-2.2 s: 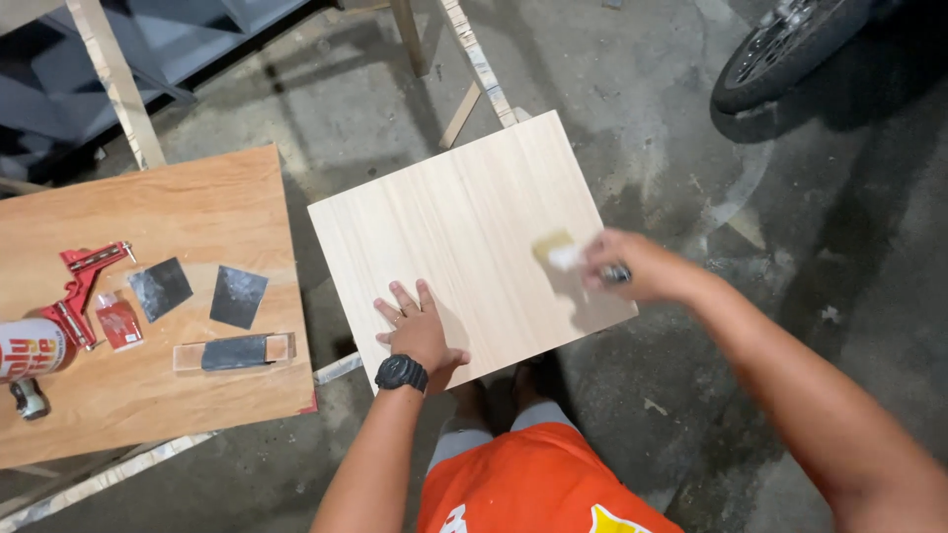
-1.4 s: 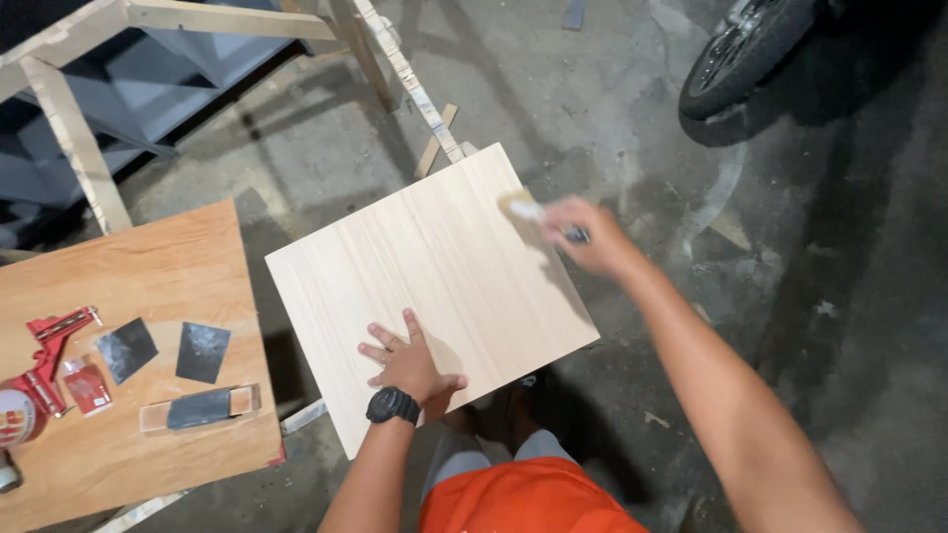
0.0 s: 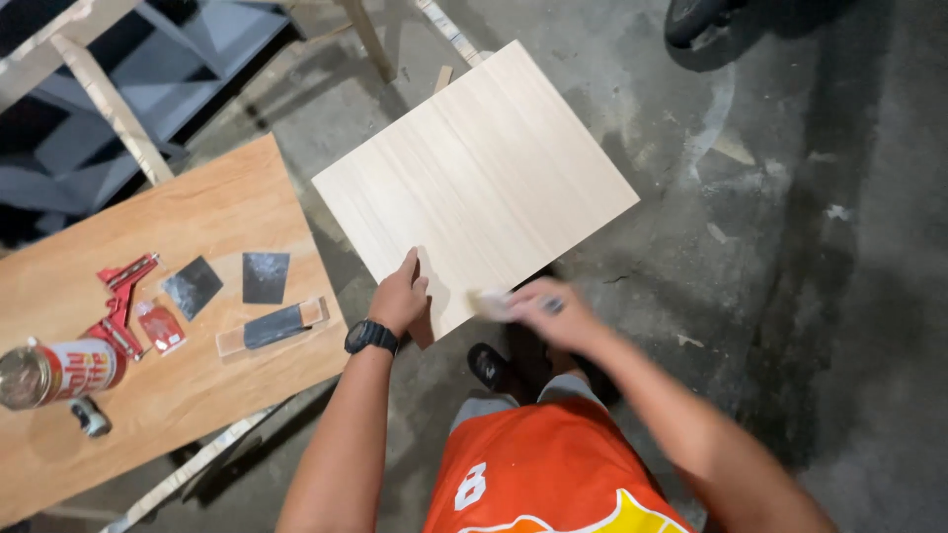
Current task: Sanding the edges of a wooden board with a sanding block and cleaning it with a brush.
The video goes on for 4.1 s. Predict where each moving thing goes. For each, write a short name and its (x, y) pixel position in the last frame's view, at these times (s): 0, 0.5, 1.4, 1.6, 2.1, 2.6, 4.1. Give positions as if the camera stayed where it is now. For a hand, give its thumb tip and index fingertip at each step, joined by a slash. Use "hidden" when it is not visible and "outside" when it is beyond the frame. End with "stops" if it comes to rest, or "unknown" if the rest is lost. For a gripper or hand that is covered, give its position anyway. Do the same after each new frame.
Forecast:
white paintbrush: (507, 306) (708, 183) (617, 144) (619, 181) (573, 123) (538, 93) (479, 244)
left hand: (429, 280)/(416, 248) (488, 256)/(459, 219) (573, 184)/(504, 129) (574, 180)/(506, 126) (577, 173)/(509, 121) (581, 169)/(510, 117) (440, 319)/(462, 324)
right hand: (512, 308)/(510, 305) (735, 175)/(736, 173) (650, 92)/(645, 98) (639, 128)/(636, 136) (596, 73)/(596, 74) (568, 48)/(572, 49) (469, 267)/(462, 262)

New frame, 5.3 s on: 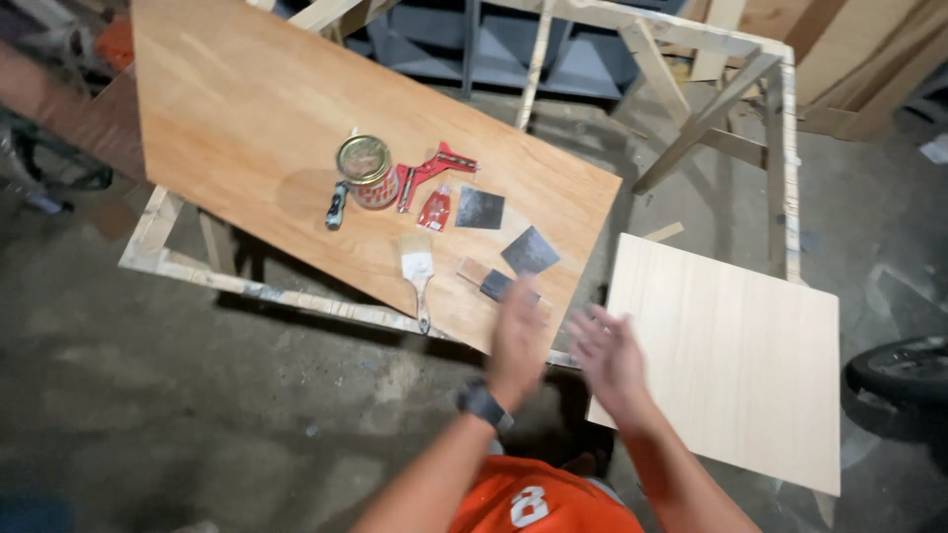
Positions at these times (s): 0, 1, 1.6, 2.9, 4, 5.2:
light wood-grain board: (721, 360) (721, 360) (721, 360) (732, 356) (372, 490) (358, 522)
left hand: (538, 310)/(534, 282) (593, 377)/(615, 365) (598, 380)/(617, 396) (639, 344)/(601, 345) (293, 527)/(274, 508) outside/(288, 501)
right hand: (625, 317)/(589, 307) (564, 390)/(559, 334) (685, 389)/(682, 377) (846, 418)/(825, 427) (429, 511)/(433, 480) outside/(430, 529)

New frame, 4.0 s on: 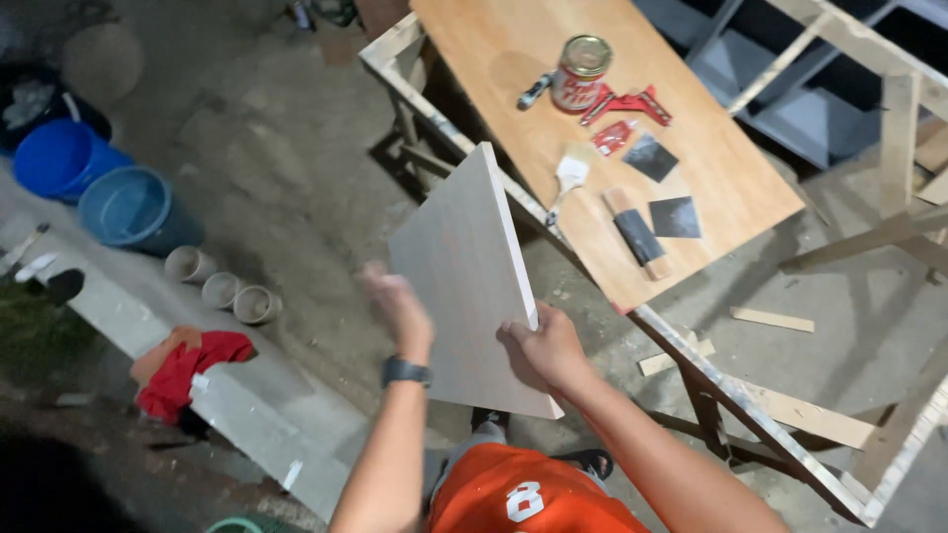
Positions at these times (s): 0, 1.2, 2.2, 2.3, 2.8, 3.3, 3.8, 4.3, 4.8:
light wood-grain board: (471, 281) (439, 305) (375, 309) (389, 315) (417, 293) (510, 220) (617, 271) (646, 295) (627, 241)
left hand: (394, 279)/(380, 267) (366, 274)/(390, 270) (377, 348)/(366, 319) (381, 354)/(371, 327) (372, 338)/(366, 308) (404, 309)/(421, 268) (496, 293)/(509, 268) (510, 251)/(525, 264) (483, 231)/(507, 240)
right hand: (504, 323)/(513, 312) (514, 370)/(492, 341) (429, 248)/(421, 225) (474, 209)/(471, 178) (559, 301)/(566, 285) (684, 276)/(681, 275) (784, 319)/(761, 318) (776, 353)/(781, 337) (762, 404)/(765, 386)

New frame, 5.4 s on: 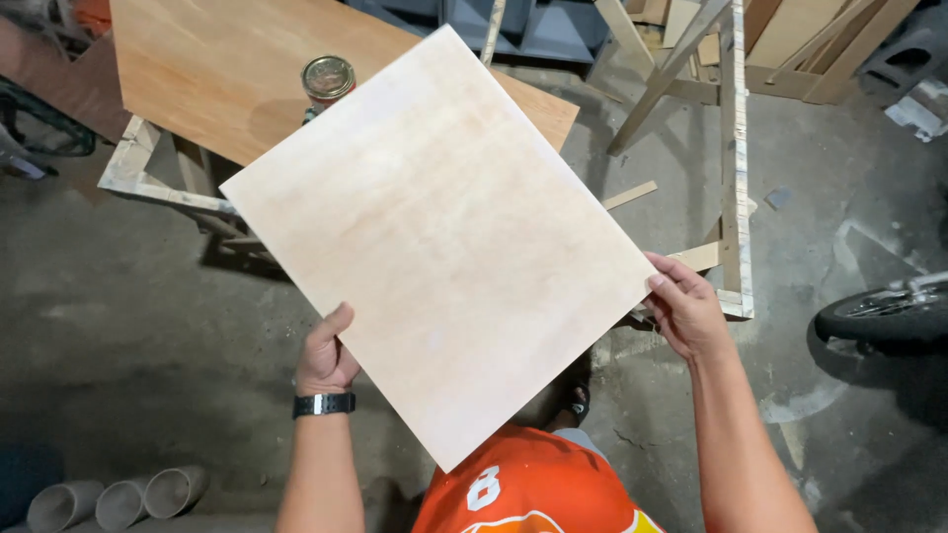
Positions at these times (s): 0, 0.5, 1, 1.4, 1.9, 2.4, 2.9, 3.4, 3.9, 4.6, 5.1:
light wood-grain board: (441, 244) (419, 239) (395, 217) (429, 197) (466, 233) (477, 284) (516, 272) (678, 328) (847, 381) outside outside
left hand: (343, 296)/(353, 276) (354, 292)/(354, 266) (359, 296)/(355, 271) (411, 323)/(402, 278) (427, 358)/(429, 326) (415, 366)/(418, 346) (436, 358)/(440, 340) (590, 368)/(603, 351) (734, 368)/(754, 361) outside (927, 271)/(900, 298)
right hand: (649, 283)/(645, 259) (555, 281)/(559, 253) (501, 338)/(483, 298) (432, 318)/(412, 269) (444, 231)/(454, 175) (575, 146)/(613, 113) (687, 215)/(721, 189) (710, 267)/(756, 222) outside outside outside

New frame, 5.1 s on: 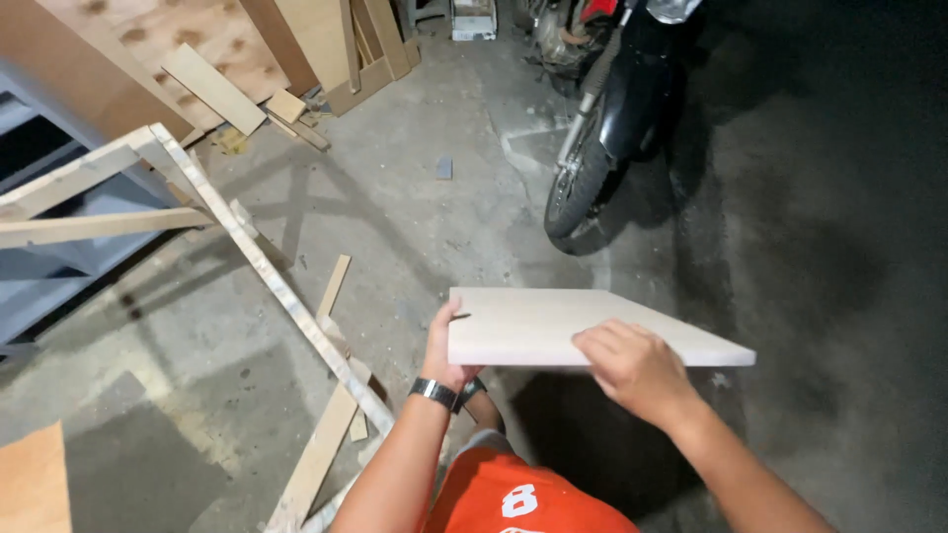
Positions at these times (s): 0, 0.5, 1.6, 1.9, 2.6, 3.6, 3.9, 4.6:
light wood-grain board: (585, 329) (450, 161) (182, 113) (51, 126) outside outside outside outside
left hand: (463, 291)/(482, 308) (407, 227)/(421, 206) (193, 170)/(177, 162) (87, 148)/(59, 152) (101, 165)/(86, 174) outside outside outside
right hand: (590, 361)/(580, 348) (549, 196)/(547, 193) (259, 15)/(253, 28) (181, 2)/(176, 38) outside outside outside outside

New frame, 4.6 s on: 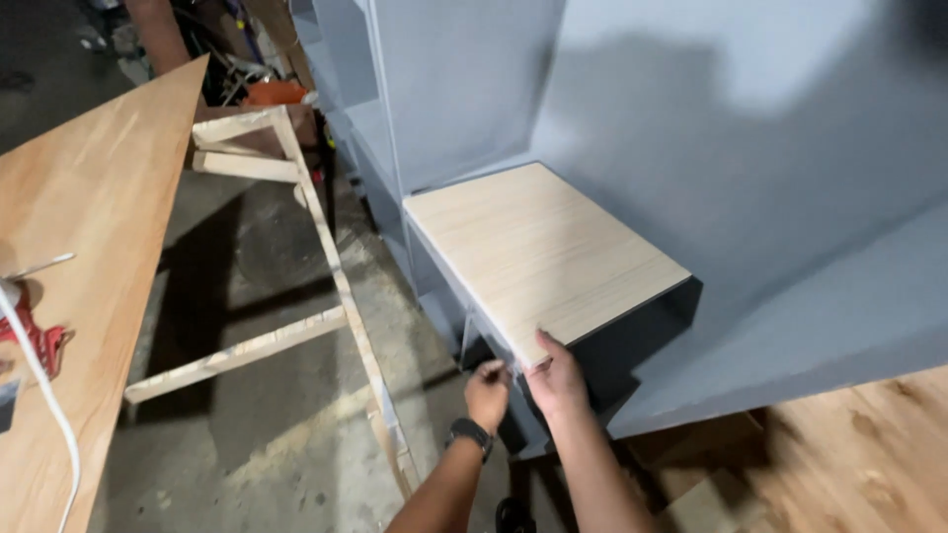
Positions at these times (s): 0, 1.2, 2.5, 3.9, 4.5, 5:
light wood-grain board: (544, 255) (514, 240) (530, 268) stops
left hand: (506, 368)/(504, 362) (494, 429)/(491, 428) (542, 479)/(543, 463) unknown
right hand: (539, 329)/(536, 322) (530, 323)/(542, 324) (629, 467)/(612, 451) unknown

